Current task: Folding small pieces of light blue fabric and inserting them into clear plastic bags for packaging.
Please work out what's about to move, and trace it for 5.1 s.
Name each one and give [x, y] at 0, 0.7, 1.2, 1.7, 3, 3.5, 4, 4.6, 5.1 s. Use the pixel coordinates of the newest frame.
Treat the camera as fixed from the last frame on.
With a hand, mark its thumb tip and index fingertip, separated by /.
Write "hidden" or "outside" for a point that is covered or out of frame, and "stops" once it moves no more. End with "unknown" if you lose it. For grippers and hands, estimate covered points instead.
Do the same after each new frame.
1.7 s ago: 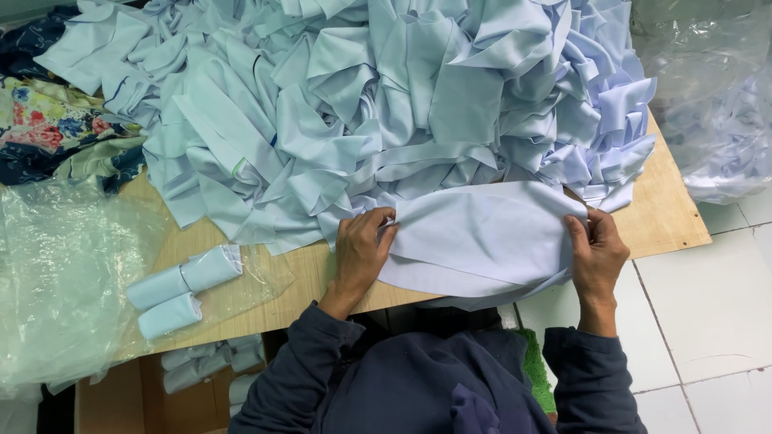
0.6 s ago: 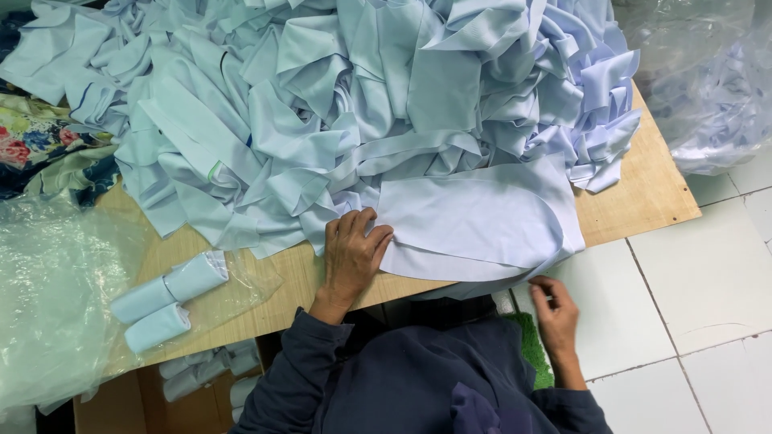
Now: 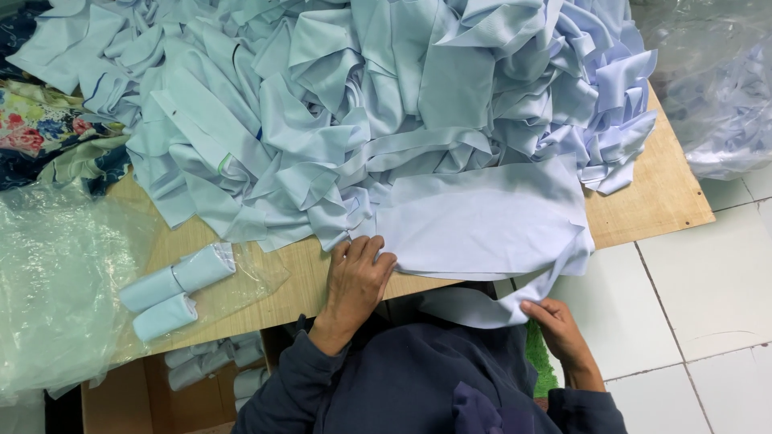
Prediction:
light blue fabric piece: [485, 229] [482, 231] [481, 235] [479, 232] [463, 232] [463, 230] [462, 227] [476, 221] [474, 222]
left hand: [389, 260]/[385, 262] [485, 340]/[490, 298] [386, 327]/[396, 303] [353, 370]/[347, 361] [318, 299]/[310, 292] [292, 270]/[296, 267] [310, 232]/[324, 220] [379, 232]/[389, 209] [375, 229]/[386, 213]
right hand: [522, 307]/[524, 320] [525, 286]/[511, 322] [523, 259]/[515, 286] [520, 243]/[512, 238] [535, 234]/[550, 216] [537, 223]/[553, 210] [509, 227]/[517, 213] [458, 231]/[461, 202] [507, 198]/[497, 189]

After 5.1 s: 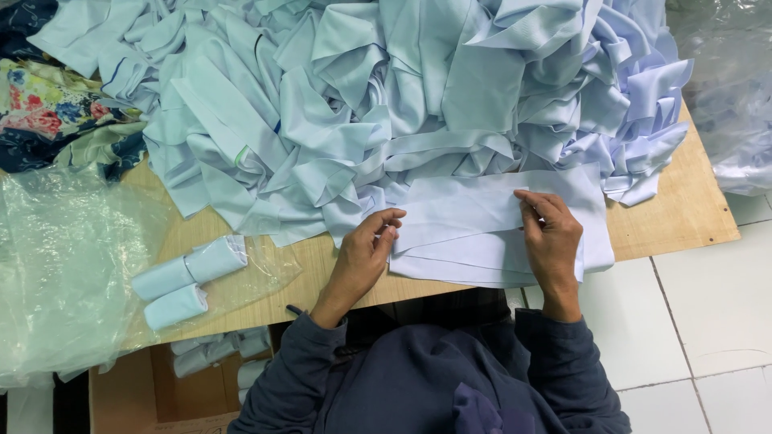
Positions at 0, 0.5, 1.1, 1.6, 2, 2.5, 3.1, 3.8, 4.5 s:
light blue fabric piece: [492, 225] [497, 229] [497, 237] [501, 246] [504, 248] [506, 248] [504, 236] [503, 233] [496, 229]
left hand: [391, 228]/[403, 211] [419, 203]/[423, 183] [419, 199]/[430, 187] [410, 229]/[424, 232] [418, 240]/[422, 236] [428, 290]/[423, 249] [420, 256]/[414, 249] [408, 231]/[418, 222] [506, 262]/[510, 230]
right hand: [526, 203]/[516, 192] [582, 194]/[586, 174] [586, 203]/[592, 198] [594, 244]/[591, 243] [593, 281]/[584, 249] [594, 267]/[582, 255] [593, 242]/[591, 253] [595, 233]/[612, 246] [590, 230]/[608, 221]

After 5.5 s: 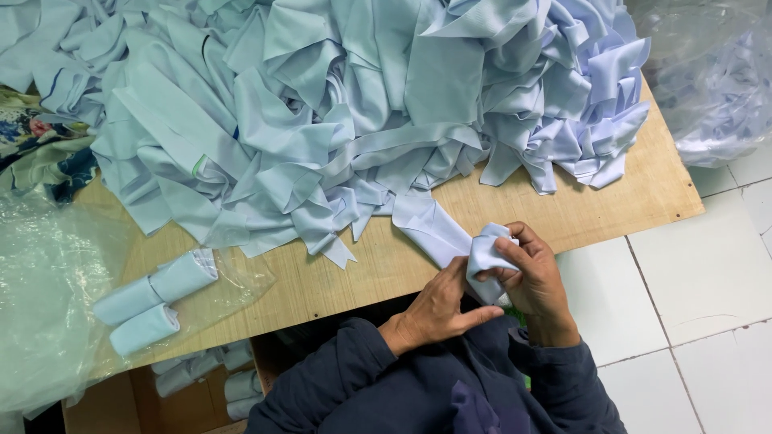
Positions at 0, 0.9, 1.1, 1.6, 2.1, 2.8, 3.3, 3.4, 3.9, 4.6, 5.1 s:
light blue fabric piece: [468, 246] [440, 241] [437, 242] [437, 249] stops
left hand: [501, 313]/[486, 271] [435, 248]/[411, 212] [419, 235]/[409, 201] [414, 226]/[407, 198] [433, 275]/[433, 265] [438, 303]/[424, 306] [435, 298]/[444, 289] [433, 300]/[442, 290] [431, 292]/[426, 270] [425, 272]/[423, 256] [431, 290]/[424, 260]
right hand: [501, 239]/[500, 236] [462, 222]/[446, 214] [460, 225]/[444, 214] [457, 258]/[448, 243] [455, 256]/[442, 248] [450, 258]/[430, 255] [453, 261]/[432, 254] [446, 295]/[436, 260] [451, 287]/[450, 278] [447, 271]/[446, 252] [444, 283]/[443, 258]

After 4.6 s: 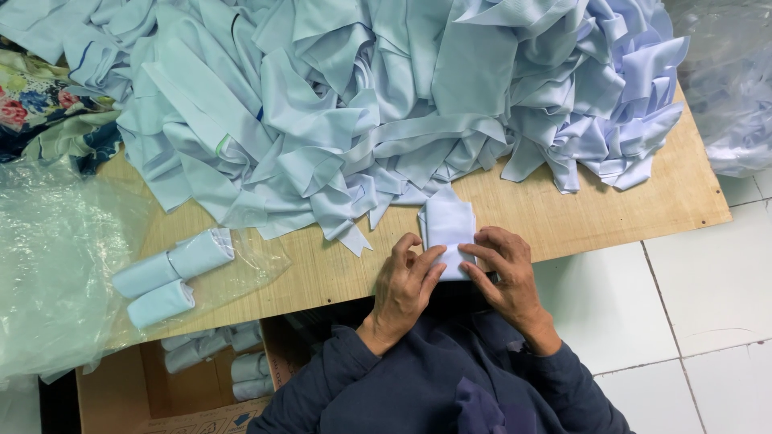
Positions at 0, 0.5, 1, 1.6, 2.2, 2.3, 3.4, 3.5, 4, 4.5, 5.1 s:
light blue fabric piece: [449, 237] [450, 240] [449, 229] [449, 230] [416, 238] [412, 240] [300, 276] [316, 240] [288, 233] [258, 269] [247, 284]
clear plastic bag of fabric rolls: [180, 277] [180, 277] [180, 277] [180, 277] [180, 277] [180, 277] [180, 277] [179, 278] [196, 273] [186, 284] [202, 285]
left hand: [441, 263]/[440, 246] [446, 282]/[441, 251] [445, 246]/[440, 229] [437, 230]/[434, 220] [412, 250]/[398, 216] [412, 256]/[397, 217] [271, 305]/[241, 249] [241, 282]/[231, 255] [247, 260]/[227, 244] [252, 265]/[235, 252] [251, 280]/[244, 269]
right hand: [462, 264]/[463, 244] [458, 276]/[459, 250] [461, 242]/[462, 230] [449, 253]/[458, 226] [431, 245]/[428, 223] [431, 246]/[424, 224] [334, 276]/[319, 246] [333, 248]/[322, 214] [307, 241]/[304, 213] [260, 276]/[252, 251] [295, 263]/[303, 266]

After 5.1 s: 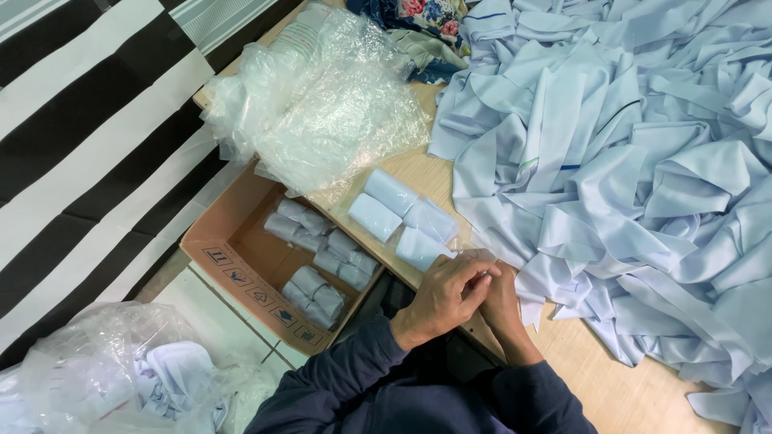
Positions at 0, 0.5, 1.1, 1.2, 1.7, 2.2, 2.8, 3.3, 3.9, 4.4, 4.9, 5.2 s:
light blue fabric piece: [421, 250] [415, 247] [419, 255] [418, 257] [389, 271] [311, 284] [282, 259] [281, 264] hidden hidden hidden hidden
clear plastic bag of fabric rolls: [403, 222] [404, 223] [406, 225] [408, 226] [391, 234] [315, 256] [285, 243] [276, 249] [276, 257] stops
empty clear plastic bag: hidden hidden hidden hidden hidden hidden hidden hidden [346, 132] [365, 147] [419, 219] [461, 211]
left hand: [490, 276]/[499, 266] [463, 278]/[471, 271] [463, 314]/[469, 290] [458, 314]/[465, 288] [379, 283]/[424, 289] [309, 273]/[318, 266] [283, 244]/[276, 255] [277, 259]/[242, 264] [336, 188]/[328, 166] [352, 194]/[364, 187] [337, 204]/[351, 200] [344, 198]/[370, 189]
right hand: [470, 274]/[474, 283] [505, 267]/[499, 263] [454, 240]/[469, 214] [447, 235]/[461, 217] [421, 257]/[428, 226] [322, 264]/[314, 245] [303, 274]/[301, 248] [292, 261]/[280, 247] [402, 164]/[391, 150] [433, 176]/[430, 140] [446, 281]/[444, 264] [548, 223]/[548, 213]

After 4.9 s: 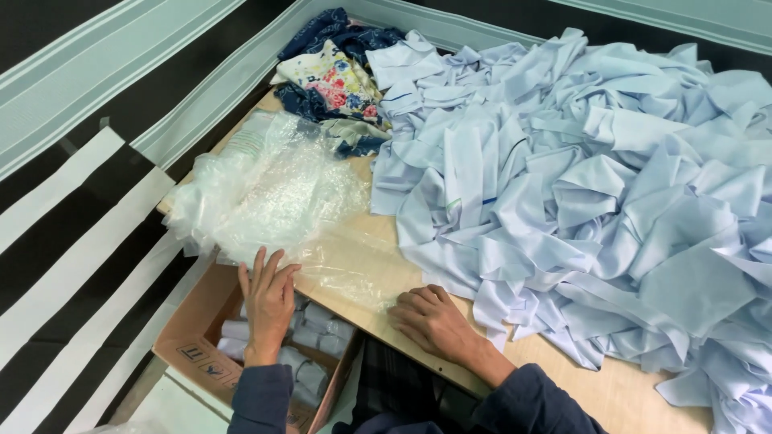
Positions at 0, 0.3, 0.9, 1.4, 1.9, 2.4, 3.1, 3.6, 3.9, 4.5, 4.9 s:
empty clear plastic bag: [347, 272] [379, 258] stops
light blue fabric piece with dark edge: hidden hidden hidden hidden [529, 240] [541, 225] [593, 229] [597, 237] [566, 248] [549, 239] [536, 244]
left hand: [287, 275]/[299, 269] [290, 269]/[312, 256] [464, 195]/[444, 172] [520, 203]/[516, 197] [546, 197]/[548, 179] [564, 169]/[552, 164] [570, 184]/[561, 154] [598, 214]/[584, 224] [548, 182]/[535, 205] [538, 177]/[523, 183] [492, 195]/[489, 207]
right hand: [394, 325]/[391, 310] [475, 254]/[472, 245] [646, 233]/[671, 203] [679, 244]/[680, 207] [600, 264]/[591, 253] [610, 253]/[605, 235] [639, 218]/[622, 259] [652, 227]/[631, 215] [600, 247]/[614, 209] [571, 261]/[580, 232] [611, 276]/[606, 264]

